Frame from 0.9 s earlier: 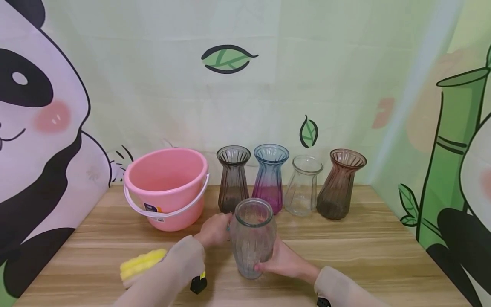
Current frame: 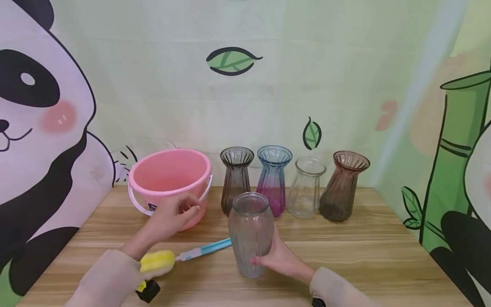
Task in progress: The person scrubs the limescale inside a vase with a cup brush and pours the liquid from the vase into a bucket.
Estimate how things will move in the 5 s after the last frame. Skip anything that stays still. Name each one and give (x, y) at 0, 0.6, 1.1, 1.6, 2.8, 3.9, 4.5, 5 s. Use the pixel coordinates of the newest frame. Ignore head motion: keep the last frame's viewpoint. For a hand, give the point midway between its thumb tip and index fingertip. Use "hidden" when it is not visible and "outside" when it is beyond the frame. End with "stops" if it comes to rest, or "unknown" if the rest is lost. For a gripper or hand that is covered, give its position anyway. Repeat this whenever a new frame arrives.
clear ribbed glass vase: (251, 235) (249, 230) (250, 204) (225, 172) (212, 150) (206, 166) (236, 203) (259, 220)
left hand: (201, 204) (135, 180) (138, 180) (139, 180) (138, 180) (198, 177) (225, 203) (246, 216)
right hand: (254, 230) (251, 226) (253, 205) (237, 179) (213, 155) (220, 176) (241, 204) (260, 216)

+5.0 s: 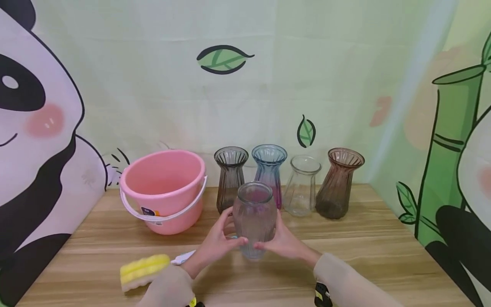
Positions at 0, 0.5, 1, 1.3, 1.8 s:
clear ribbed glass vase: (255, 220) (275, 221) (303, 217) (321, 211) hidden
left hand: (241, 217) (260, 217) (254, 230) (247, 235) unknown
right hand: (256, 217) (274, 218) (302, 215) (317, 211) unknown

